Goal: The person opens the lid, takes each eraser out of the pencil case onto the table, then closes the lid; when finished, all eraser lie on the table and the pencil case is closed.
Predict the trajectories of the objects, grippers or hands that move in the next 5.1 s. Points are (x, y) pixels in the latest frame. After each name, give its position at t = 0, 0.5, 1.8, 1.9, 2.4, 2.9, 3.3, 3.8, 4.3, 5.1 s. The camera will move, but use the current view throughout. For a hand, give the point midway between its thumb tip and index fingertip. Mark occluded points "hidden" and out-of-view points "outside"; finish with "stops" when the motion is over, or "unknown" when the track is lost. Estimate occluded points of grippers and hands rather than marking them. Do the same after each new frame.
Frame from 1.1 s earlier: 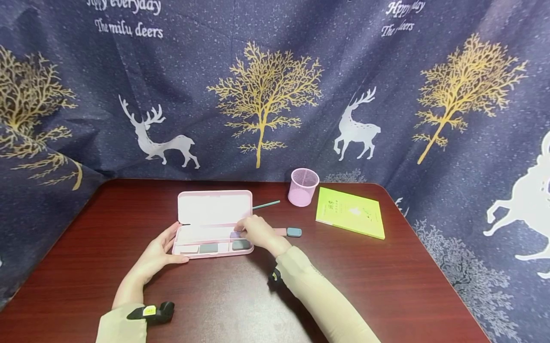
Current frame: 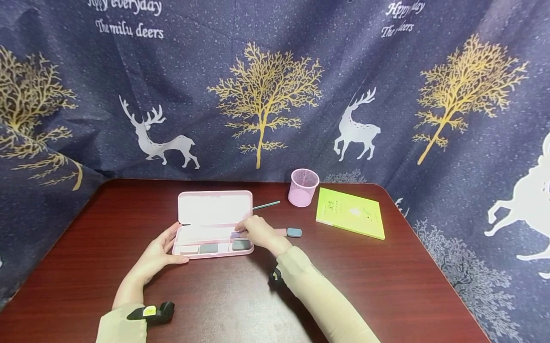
purple eraser: (236, 234) (237, 234) (285, 220) (290, 221) (305, 228) (311, 233) stops
right hand: (237, 233) (237, 232) (283, 218) (288, 219) (305, 225) stops

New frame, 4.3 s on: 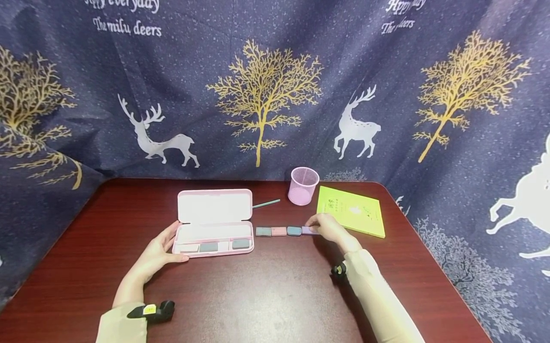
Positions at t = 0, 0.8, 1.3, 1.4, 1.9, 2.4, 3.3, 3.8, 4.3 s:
right hand: (308, 228) (307, 227) (294, 223) (290, 222) (259, 222) (220, 233) (186, 247) stops

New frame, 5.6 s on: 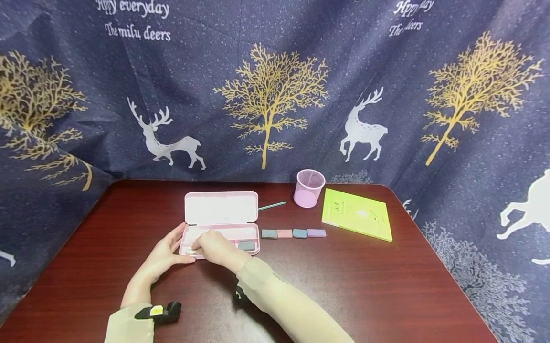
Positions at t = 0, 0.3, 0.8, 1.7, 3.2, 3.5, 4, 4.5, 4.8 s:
cream white eraser: (193, 250) (194, 249) (193, 249) (214, 239) (271, 239) (270, 244) stops
right hand: (192, 252) (192, 252) (192, 250) (210, 238) (270, 237) (268, 242) stops

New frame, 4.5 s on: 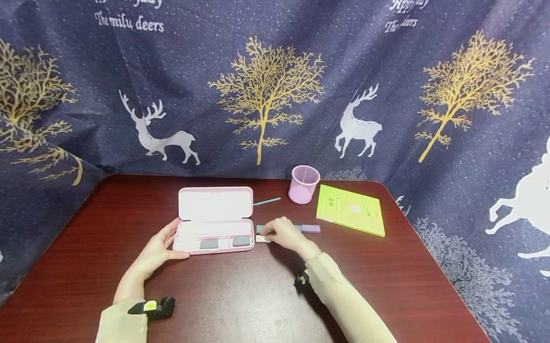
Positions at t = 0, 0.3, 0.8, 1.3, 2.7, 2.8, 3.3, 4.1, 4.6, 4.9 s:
right hand: (262, 237) (261, 238) (262, 240) (262, 239) (242, 237) (237, 238) (217, 241) (205, 245) stops

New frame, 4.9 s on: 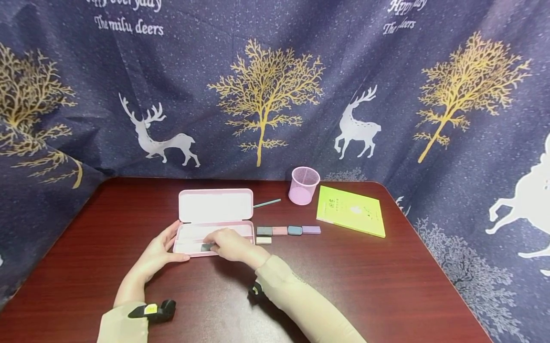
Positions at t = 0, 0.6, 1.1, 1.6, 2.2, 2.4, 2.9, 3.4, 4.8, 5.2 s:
gray eraser: (207, 247) (207, 246) (207, 246) (207, 246) (208, 246) (208, 246) (207, 247) (207, 247) (248, 228) (272, 231)
right hand: (206, 245) (206, 244) (205, 245) (205, 245) (207, 246) (207, 246) (207, 246) (207, 245) (247, 226) (271, 228)

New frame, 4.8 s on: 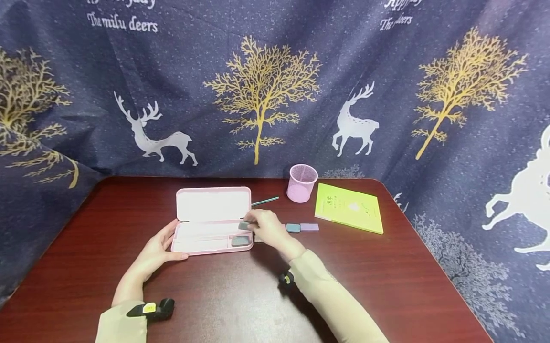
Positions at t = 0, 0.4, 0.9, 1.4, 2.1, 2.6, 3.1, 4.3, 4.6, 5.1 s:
gray eraser: (246, 226) (270, 229) (278, 236) (278, 239) (277, 238) (278, 238) (278, 239) (277, 239) (277, 238) hidden
right hand: (245, 224) (269, 226) (279, 234) (278, 237) (278, 238) (280, 240) (279, 240) (278, 240) (277, 239) (260, 234)

